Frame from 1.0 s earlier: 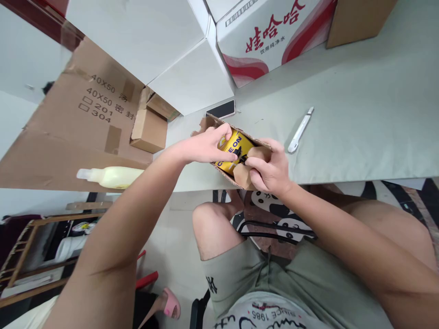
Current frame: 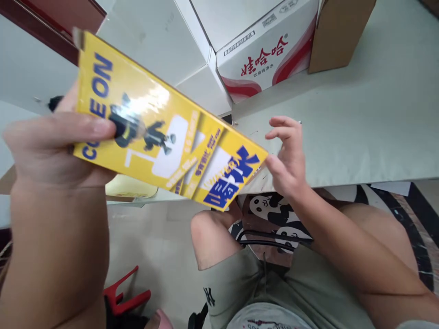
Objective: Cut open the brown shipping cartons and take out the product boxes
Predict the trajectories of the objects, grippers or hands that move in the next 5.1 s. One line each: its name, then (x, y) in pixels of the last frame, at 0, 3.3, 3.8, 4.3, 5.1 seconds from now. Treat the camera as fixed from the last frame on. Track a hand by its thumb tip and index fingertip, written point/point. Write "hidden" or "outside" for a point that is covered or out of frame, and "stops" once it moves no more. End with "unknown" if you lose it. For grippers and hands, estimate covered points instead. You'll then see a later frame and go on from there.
narrow brown carton with rounded flaps: hidden (238, 121) (321, 38) (308, 44) (308, 44)
yellow product box: (168, 133) hidden (310, 41) hidden hidden
narrow brown taped carton: (149, 135) (149, 135) (149, 135) (149, 135) (129, 158)
left hand: (130, 133)/(135, 95) (205, 146)/(211, 143) (210, 142)/(217, 141) (207, 139)/(216, 139) (165, 168)/(173, 167)
right hand: (256, 162)/(250, 136) (278, 157)/(354, 101) (340, 57)/outside unknown

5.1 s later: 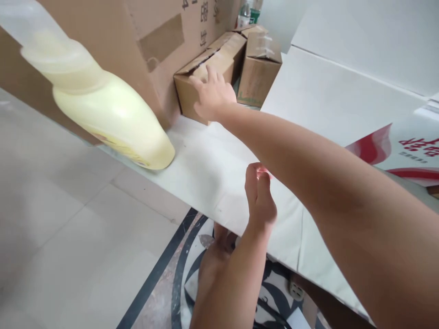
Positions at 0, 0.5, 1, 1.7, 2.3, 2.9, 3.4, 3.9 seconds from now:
narrow brown taped carton: (202, 84) (225, 97) (337, 229) (380, 239) (354, 240) (384, 265) (425, 292) (419, 289)
white utility knife: (406, 254) (406, 254) (406, 254) (406, 254) (406, 254) outside outside outside
left hand: (264, 168)/(270, 175) (251, 172)/(256, 173) (330, 178)/(307, 172) (377, 187)/(343, 181) (374, 192)/(346, 185) (400, 210)/(366, 199) (420, 226)/(387, 217) (417, 226)/(390, 218)
right hand: (200, 107)/(193, 83) (239, 120)/(239, 102) (385, 283)/(394, 288) outside (424, 265)/(416, 252) outside outside outside

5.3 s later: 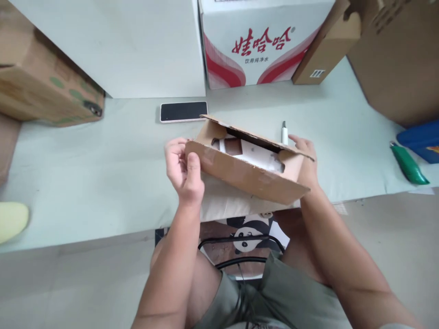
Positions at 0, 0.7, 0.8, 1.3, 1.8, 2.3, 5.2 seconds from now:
narrow brown taped carton: (247, 164) (256, 177) (255, 178) (257, 175) (256, 171) (272, 178) (244, 182)
white chocolate-print NutriMotion box: (248, 154) (248, 154) (248, 154) (248, 154) (271, 170) hidden (290, 55)
left hand: (192, 157)/(190, 152) (196, 196)/(202, 186) (192, 195)/(199, 188) (257, 178)/(282, 176) (257, 193)/(274, 161) unknown
right hand: (282, 153)/(285, 140) (308, 192)/(280, 181) unknown

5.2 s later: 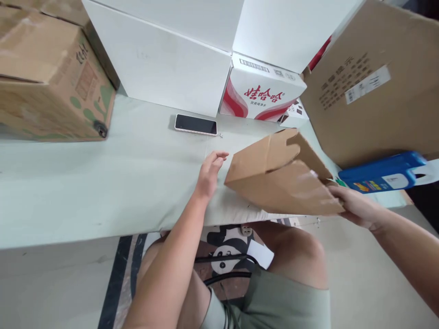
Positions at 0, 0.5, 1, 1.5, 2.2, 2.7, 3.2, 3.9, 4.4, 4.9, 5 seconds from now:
narrow brown taped carton: (281, 174) (291, 135) (298, 108) stops
wide brown carton with green print: (55, 82) (55, 82) (55, 82) (55, 82) (68, 85) (185, 167) (222, 195) (225, 197) (237, 203) stops
white utility knife: (273, 163) (273, 163) (273, 163) (273, 163) (273, 163) (273, 163) (273, 163) (303, 160) (275, 170) (274, 177) (268, 174)
left hand: (222, 157)/(228, 157) (221, 153)/(228, 157) (222, 151)/(228, 156) (203, 155)/(212, 158) (153, 156)/(167, 164) (86, 158)/(73, 153) (180, 142)/(176, 139) (189, 145)/(185, 140) (201, 151)/(196, 143) stops

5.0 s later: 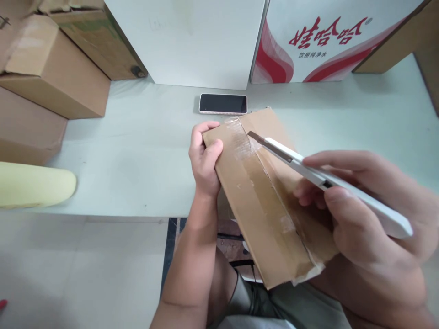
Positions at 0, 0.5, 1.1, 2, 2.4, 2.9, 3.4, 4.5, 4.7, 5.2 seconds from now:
wide brown carton with green print: (269, 196) (270, 197) (267, 197) (277, 193) (278, 194) (286, 190) (333, 181) (363, 192) (361, 191) hidden
white utility knife: (331, 185) (336, 195) (338, 209) hidden hidden (326, 145) (333, 142) stops
left hand: (220, 137)/(217, 130) (219, 137)/(217, 129) (218, 136)/(217, 130) (216, 130)/(215, 128) (214, 132)/(216, 129) (221, 134)/(219, 126) (223, 135)/(220, 127) (303, 192)/(286, 192) (296, 188)/(274, 199) (272, 150)/(243, 189)
right hand: (315, 187)/(296, 174) (315, 195)/(300, 180) (308, 216)/(294, 196) unknown

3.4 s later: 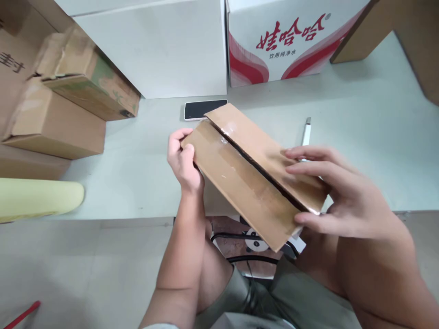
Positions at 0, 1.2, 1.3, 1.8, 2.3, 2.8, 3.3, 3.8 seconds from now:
wide brown carton with green print: (252, 175) (271, 182) (269, 181) (269, 183) (283, 179) (285, 182) (292, 178) (300, 180)
plain pale blue-white product box: hidden (264, 180) (264, 180) (264, 180) (264, 180) (264, 180) (266, 178) (291, 175)
left hand: (188, 143)/(191, 135) (249, 187)/(244, 187) (240, 183)/(233, 194) (174, 158)/(189, 188) unknown
right hand: (289, 217)/(284, 177) (297, 221)/(279, 196) (300, 211)/(287, 198) (366, 234)/(321, 198) (330, 246)/(317, 191) (323, 242)/(306, 192) (329, 239)/(308, 189) (341, 234)/(323, 187)

